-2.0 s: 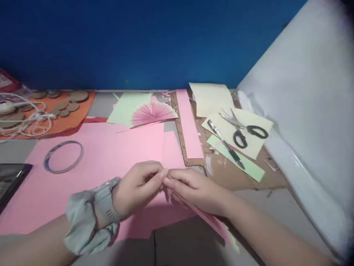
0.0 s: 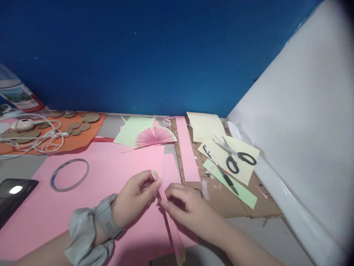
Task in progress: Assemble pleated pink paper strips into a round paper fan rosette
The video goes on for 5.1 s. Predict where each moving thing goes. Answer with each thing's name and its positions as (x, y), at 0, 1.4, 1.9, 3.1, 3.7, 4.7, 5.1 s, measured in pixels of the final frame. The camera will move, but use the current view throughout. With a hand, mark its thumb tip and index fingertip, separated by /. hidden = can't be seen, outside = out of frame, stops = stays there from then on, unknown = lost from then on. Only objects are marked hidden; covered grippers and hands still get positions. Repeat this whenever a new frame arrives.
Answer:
pleated pink paper with green edges: (168, 214) (159, 204) (150, 203) (169, 194) (161, 203) (162, 196) (163, 196)
left hand: (163, 180)/(159, 189) (170, 188)/(170, 199) (164, 200)/(165, 211) (169, 189)/(169, 205) (170, 192)/(164, 210) (162, 193)/(168, 214) (164, 198)/(160, 221)
right hand: (163, 201)/(170, 211) (173, 193)/(163, 184) (170, 199)/(158, 186) (174, 186)/(174, 190) (174, 194)/(168, 197) (169, 193)/(170, 196) (170, 191)/(170, 195)

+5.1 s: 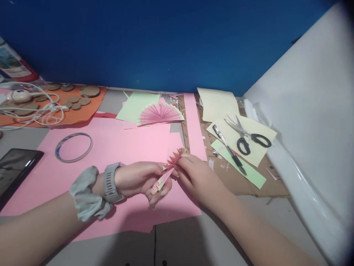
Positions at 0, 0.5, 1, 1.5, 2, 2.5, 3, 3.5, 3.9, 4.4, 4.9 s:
pleated pink paper with green edges: (169, 171) (164, 176) (160, 181) (159, 180) (165, 147) (164, 149) (163, 151) (161, 151) (163, 159) (170, 156) (171, 160)
left hand: (170, 172)/(166, 192) (168, 161)/(167, 192) (172, 168)/(168, 193) (170, 166)/(161, 193) (176, 155)/(180, 169) (169, 153)/(173, 186) (170, 153)/(180, 178) (169, 153)/(185, 162) (167, 151)/(172, 143) (172, 156)/(172, 152) (172, 157)/(167, 160)
right hand: (175, 167)/(175, 171) (177, 172)/(174, 172) (177, 173)/(169, 166) (177, 174)/(168, 173) (181, 152)/(179, 162) (169, 161)/(170, 169) (168, 163)/(172, 170) (166, 165)/(166, 177) (166, 171)/(163, 182) (174, 161)/(170, 155) (184, 154)/(166, 152)

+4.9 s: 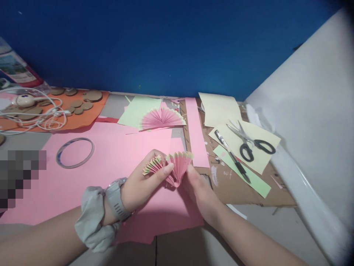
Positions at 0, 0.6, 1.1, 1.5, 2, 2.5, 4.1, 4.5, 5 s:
pleated pink paper with green edges: (173, 168) (174, 187) (175, 188) (155, 205) (148, 183) (149, 185) (168, 178) (168, 180) (167, 191)
left hand: (173, 165)/(169, 168) (168, 162)/(168, 168) (171, 164)/(168, 172) (151, 144)/(156, 164) (141, 137)/(145, 154) (144, 139)/(148, 156) (172, 173)/(171, 185) unknown
right hand: (185, 162)/(168, 159) (183, 175)/(173, 164) (186, 168)/(180, 175) (183, 256)/(164, 168) (167, 191)/(165, 180) (172, 182)/(170, 179) (180, 177)/(175, 175) (176, 184)/(171, 182) (174, 187)/(170, 185)

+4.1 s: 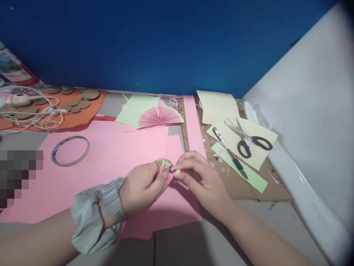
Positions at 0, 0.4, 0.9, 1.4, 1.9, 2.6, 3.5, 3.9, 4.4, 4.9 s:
pleated pink paper with green edges: (165, 174) (166, 176) (165, 186) (165, 191) (164, 190) (165, 181) (179, 165) (177, 162) (176, 163) (173, 165)
right hand: (178, 173)/(173, 170) (174, 180)/(169, 177) (172, 183)/(168, 181) (170, 184)/(165, 180) (167, 179)/(160, 175) (168, 178)/(159, 172) (197, 162)/(194, 161) (193, 158)/(190, 160) (185, 171)/(180, 149) (184, 168)/(174, 158)

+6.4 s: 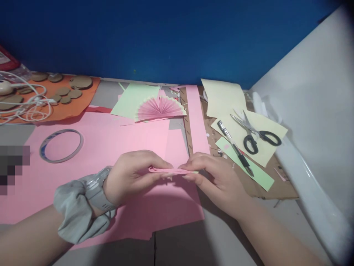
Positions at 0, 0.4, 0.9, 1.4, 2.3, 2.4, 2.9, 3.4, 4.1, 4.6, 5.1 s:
pleated pink paper with green edges: (173, 171) (173, 167) (176, 159) (176, 158) (176, 162) (176, 164) (169, 184) (171, 191) (170, 179) stops
left hand: (169, 173)/(173, 173) (171, 170)/(171, 169) (165, 162)/(163, 163) (165, 160)/(163, 161) (164, 148)/(160, 155) (165, 149)/(163, 157) (174, 159)/(171, 170) (176, 168)/(171, 180) (176, 167)/(169, 173) (167, 164)/(161, 173) (169, 165)/(162, 175)
right hand: (187, 174)/(182, 173) (189, 173)/(182, 170) (191, 163)/(186, 163) (190, 163)/(185, 159) (183, 163)/(178, 150) (181, 163)/(178, 154) (177, 165)/(173, 160) (179, 168)/(174, 164) (179, 164)/(175, 164) (176, 164)/(173, 165) (176, 164)/(177, 168)

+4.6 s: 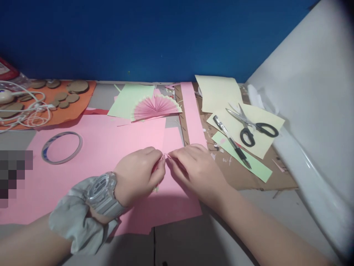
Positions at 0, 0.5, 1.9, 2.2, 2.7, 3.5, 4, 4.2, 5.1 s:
pleated pink paper with green edges: (162, 174) (164, 175) (174, 182) (170, 179) (166, 181) (165, 171) (157, 168) (157, 168) (167, 168)
left hand: (163, 160)/(158, 170) (165, 161)/(159, 172) (170, 171)/(173, 169) (169, 158)/(173, 162) (168, 164)/(164, 174) (161, 150)/(163, 162) (160, 141)/(158, 157) (159, 141)/(157, 156) (166, 151)/(169, 158)
right hand: (171, 160)/(169, 161) (172, 160)/(173, 164) (169, 164)/(162, 153) (177, 158)/(170, 147) (172, 161)/(170, 160) (164, 173)/(158, 152) (166, 166)/(156, 142) (166, 165)/(155, 144) (173, 166)/(163, 138)

